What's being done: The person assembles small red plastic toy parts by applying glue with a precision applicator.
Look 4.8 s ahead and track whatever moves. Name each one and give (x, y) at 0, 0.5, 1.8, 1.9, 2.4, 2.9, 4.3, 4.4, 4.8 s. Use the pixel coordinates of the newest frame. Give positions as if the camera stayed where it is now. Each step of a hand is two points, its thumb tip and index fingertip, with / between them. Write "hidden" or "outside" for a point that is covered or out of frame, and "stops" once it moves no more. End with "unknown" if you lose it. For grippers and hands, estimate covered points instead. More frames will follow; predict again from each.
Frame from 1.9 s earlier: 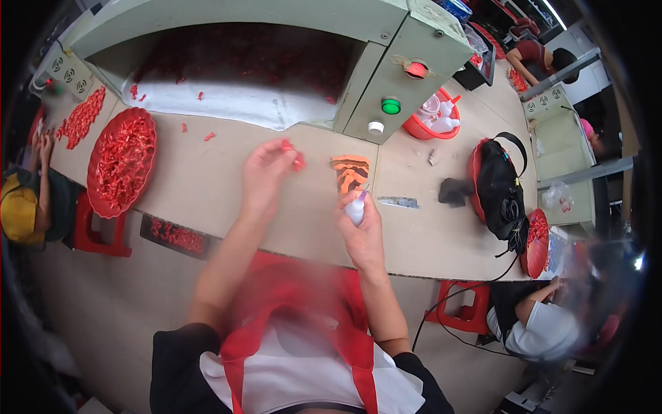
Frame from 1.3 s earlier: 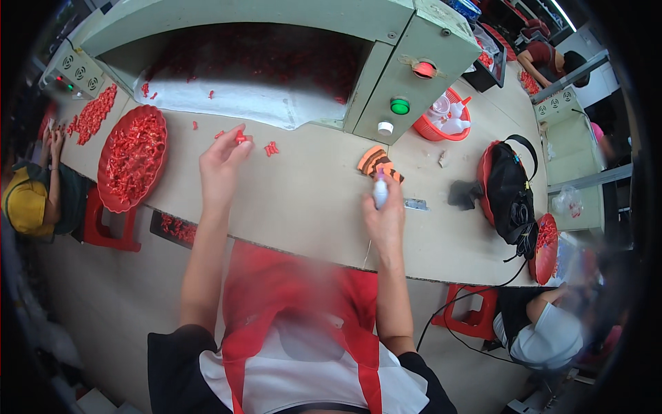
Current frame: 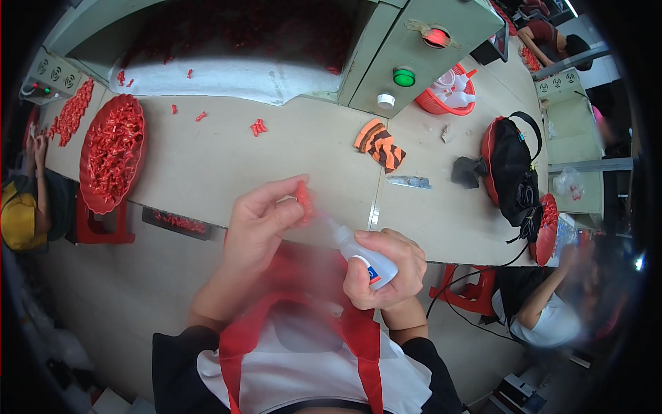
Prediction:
white glue bottle with purple nozzle: (366, 262) (365, 260) (312, 56) (315, 57) (314, 46) (347, 180) (361, 230) (363, 222) (364, 210)
red plastic toy body: (304, 201) (305, 200) (233, 186) (235, 183) (231, 183) (277, 184) (299, 219) stops
small red toy limb: hidden hidden hidden hidden hidden (296, 186) (312, 220) (311, 220) (310, 214)
left hand: (297, 206)/(305, 179) (295, 206)/(306, 179) (227, 188)/(230, 167) (228, 184)/(232, 164) (223, 185)/(228, 164) (265, 188)/(273, 165) (289, 218)/(299, 203) (288, 222)/(302, 207) (275, 218)/(305, 206)
right hand: (354, 257)/(367, 232) (350, 256)/(364, 231) (317, 61)/(308, 46) (317, 63)/(314, 48) (312, 54)/(319, 41) (312, 184)/(309, 175) (326, 223)/(329, 212) (324, 221)/(331, 210) (323, 216)/(337, 205)

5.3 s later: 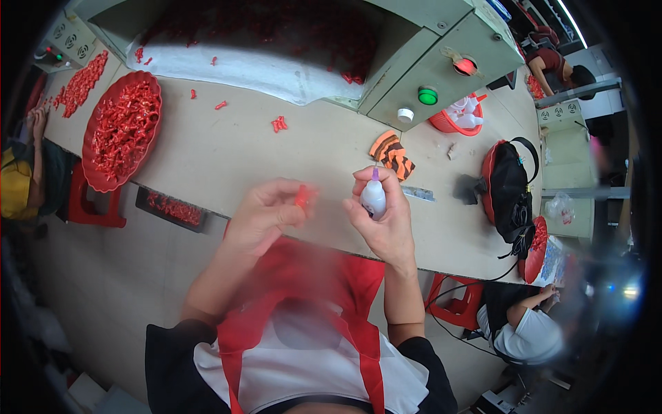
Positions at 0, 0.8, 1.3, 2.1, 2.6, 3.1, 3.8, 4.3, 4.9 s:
white glue bottle with purple nozzle: (372, 198) (293, 118) (331, 151) (361, 262) (358, 258) (360, 254) (301, 122) (368, 192) (371, 227)
red plastic toy body: (301, 198) (246, 165) (260, 175) (297, 195) (296, 193) (297, 193) (244, 180) (299, 194) (307, 206)
small red toy limb: (312, 195) (257, 163) hidden hidden hidden hidden hidden hidden hidden
small red toy limb: hidden hidden (291, 136) (291, 136) (291, 136) (291, 136) (312, 162) (334, 190) (326, 212)
left hand: (295, 214)/(309, 190) (249, 179)/(249, 158) (265, 189)/(261, 165) (301, 211)/(299, 185) (299, 209)/(297, 182) (299, 208)/(297, 182) (249, 193)/(244, 171) (301, 208)/(299, 184) (312, 217)/(312, 189)
right hand: (344, 200)/(357, 181) (289, 130)/(292, 119) (314, 162)/(322, 135) (344, 253)/(353, 234) (338, 250)/(346, 230) (341, 246)/(350, 225) (299, 134)/(308, 128) (338, 186)/(330, 166) (334, 219)/(337, 211)

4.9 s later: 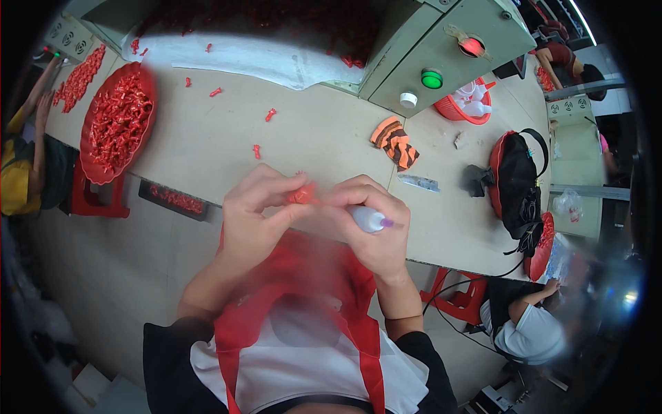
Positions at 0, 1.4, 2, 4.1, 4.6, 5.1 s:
white glue bottle with purple nozzle: (367, 218) (354, 198) (398, 173) (385, 187) (364, 209) (360, 205)
orange and brown striped cloth: (394, 143) (394, 143) (352, 164) (352, 157) stops
left hand: (306, 206)/(306, 177) (289, 204)/(313, 195) (282, 179)/(316, 182) (305, 199)/(303, 162) stops
right hand: (328, 209)/(331, 201) (310, 217)/(341, 186) (370, 167)/(371, 162) (368, 174)/(369, 166) (334, 206)/(334, 198) (327, 202)/(327, 196)

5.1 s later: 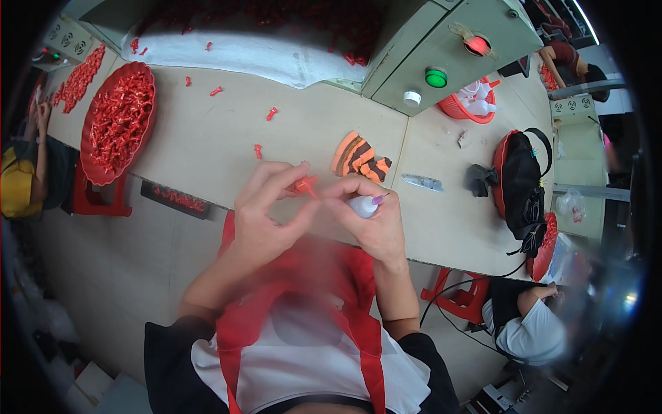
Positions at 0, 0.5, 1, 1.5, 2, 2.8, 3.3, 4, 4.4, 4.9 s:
white glue bottle with purple nozzle: (363, 206) (359, 204) (370, 209) (363, 209) (362, 207) (369, 169) (379, 184) (332, 213) (336, 220) (343, 217)
orange and brown striped cloth: (360, 157) (360, 157) (360, 157) (360, 157) (360, 157) (349, 155) (339, 164) (342, 147) stops
red plastic toy body: (304, 185) (299, 184) (301, 181) (303, 185) (304, 183) (299, 180) (296, 179) (304, 193) (306, 196) (278, 184)
small red toy limb: hidden hidden hidden hidden hidden (288, 169) (284, 168) (292, 179) (297, 182) hidden
small red toy limb: (313, 195) (308, 193) (311, 191) (318, 193) (317, 191) (314, 177) (309, 177) hidden hidden (316, 189)
left hand: (308, 202)/(307, 163) (307, 201)/(303, 163) (301, 195)/(306, 167) (302, 195)/(303, 169) (302, 194)/(303, 167) (274, 161)/(309, 168) (270, 157)/(307, 170) (281, 169)/(314, 176) (281, 172)/(312, 176) (277, 177)/(283, 160)
right hand: (329, 203)/(329, 196) (323, 199)/(325, 192) (337, 196)/(339, 186) (329, 200)/(331, 190) (329, 198)/(330, 188) (360, 166)/(364, 161) (354, 171)/(357, 164) (307, 216)/(315, 174) (305, 213)/(315, 177) (310, 210)/(322, 171)

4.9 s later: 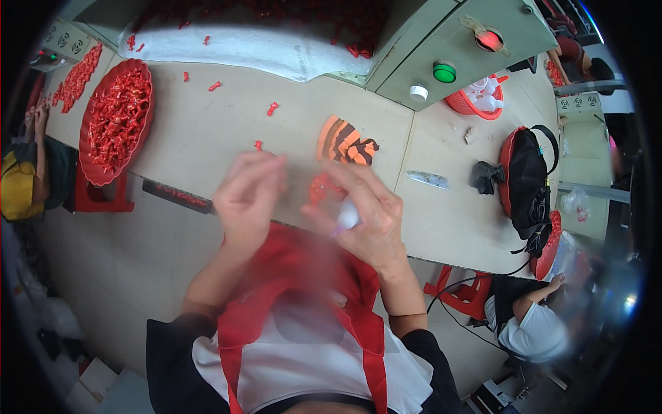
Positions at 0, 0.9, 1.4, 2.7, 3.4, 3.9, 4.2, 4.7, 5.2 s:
white glue bottle with purple nozzle: (346, 216) (381, 239) (364, 244) (361, 198) (358, 220) (360, 218) (360, 215) (352, 197) (368, 163)
red plastic toy body: (279, 182) (302, 178) (297, 179) (280, 185) (295, 200) (298, 199) (299, 200) (302, 212) (289, 196)
small red toy limb: (319, 187) hidden hidden (317, 193) (311, 206) (315, 202) (314, 201) (308, 198) (303, 196)
left hand: (278, 175)/(284, 158) (306, 199)/(302, 162) (302, 198)/(301, 163) (282, 201)/(279, 171) (298, 210)/(301, 183) (302, 210)/(304, 183) (308, 215)/(307, 183) (306, 228)/(312, 198) (263, 186)/(299, 183)
right hand: (312, 209)/(325, 169) (361, 232)/(382, 205) (343, 238)/(356, 216) (326, 201)/(324, 193) (325, 215)/(324, 206) (329, 212)/(331, 201) (329, 207)/(332, 198) (314, 225)/(331, 211) (350, 161)/(359, 151)

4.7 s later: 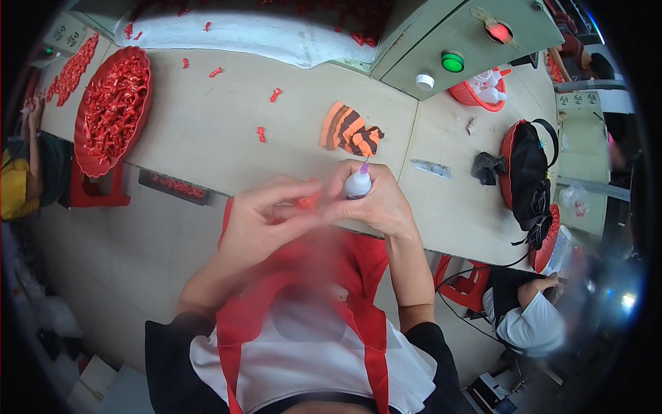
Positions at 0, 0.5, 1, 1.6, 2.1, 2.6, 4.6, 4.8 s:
white glue bottle with purple nozzle: (358, 184) (373, 151) (362, 185) (329, 213) (403, 189) (411, 143) (400, 173) (398, 173)
orange and brown striped cloth: (351, 130) (342, 128) (292, 179) (295, 212) (362, 171) (384, 122) (380, 135) (380, 135)
red plastic toy body: (307, 200) (293, 183) hidden hidden (312, 205) (316, 178) (344, 176) (341, 175)
small red toy limb: hidden (278, 177) hidden hidden hidden (302, 167) (328, 168) (324, 167)
small red toy limb: (313, 186) (307, 183) hidden hidden hidden (332, 177) (358, 178) (357, 177)
left hand: (311, 217)/(317, 185) (267, 173)/(303, 171) (284, 177)/(312, 176) (306, 208)/(320, 201) (295, 197)/(324, 194) (289, 162)/(327, 162) (315, 162)/(348, 164) (311, 161)/(343, 162)
right hand: (320, 214)/(336, 199) (355, 149)/(364, 139) (326, 196)/(326, 174) (337, 216)/(327, 204) (391, 178)/(389, 161) (395, 136)/(398, 126) (369, 184)/(369, 179) (366, 183)/(367, 179)

